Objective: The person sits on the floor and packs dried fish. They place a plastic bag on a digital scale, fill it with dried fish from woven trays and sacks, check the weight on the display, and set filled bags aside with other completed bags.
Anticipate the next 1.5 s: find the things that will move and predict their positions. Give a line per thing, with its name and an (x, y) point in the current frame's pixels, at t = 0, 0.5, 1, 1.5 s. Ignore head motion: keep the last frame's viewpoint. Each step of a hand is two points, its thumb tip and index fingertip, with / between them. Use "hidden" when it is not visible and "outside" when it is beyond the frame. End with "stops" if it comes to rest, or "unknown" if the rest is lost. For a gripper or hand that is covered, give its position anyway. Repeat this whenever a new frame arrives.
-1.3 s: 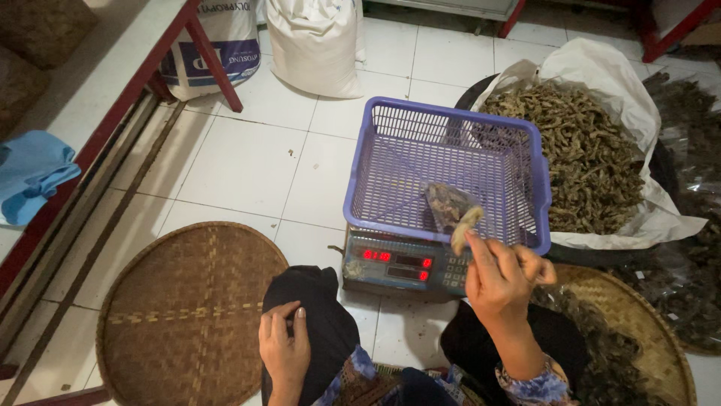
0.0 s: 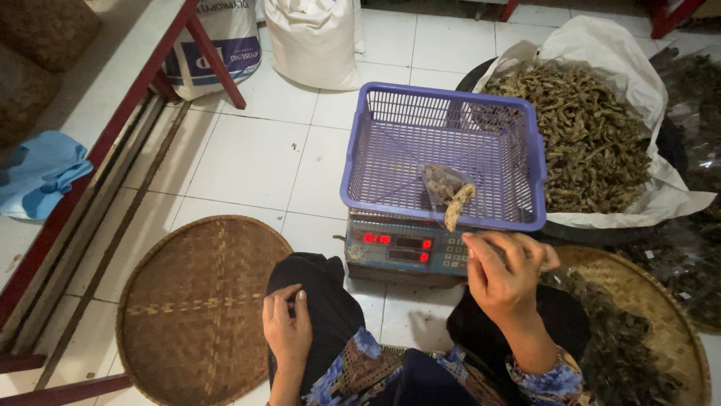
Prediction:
clear plastic bag of dried fish: (446, 189) (446, 189) (491, 159) outside
left hand: (302, 293)/(298, 289) (302, 294)/(298, 289) (297, 294)/(294, 289) (278, 291)/(272, 291)
right hand: (473, 245)/(469, 239) (483, 235)/(479, 218) (539, 137)/(542, 132) outside

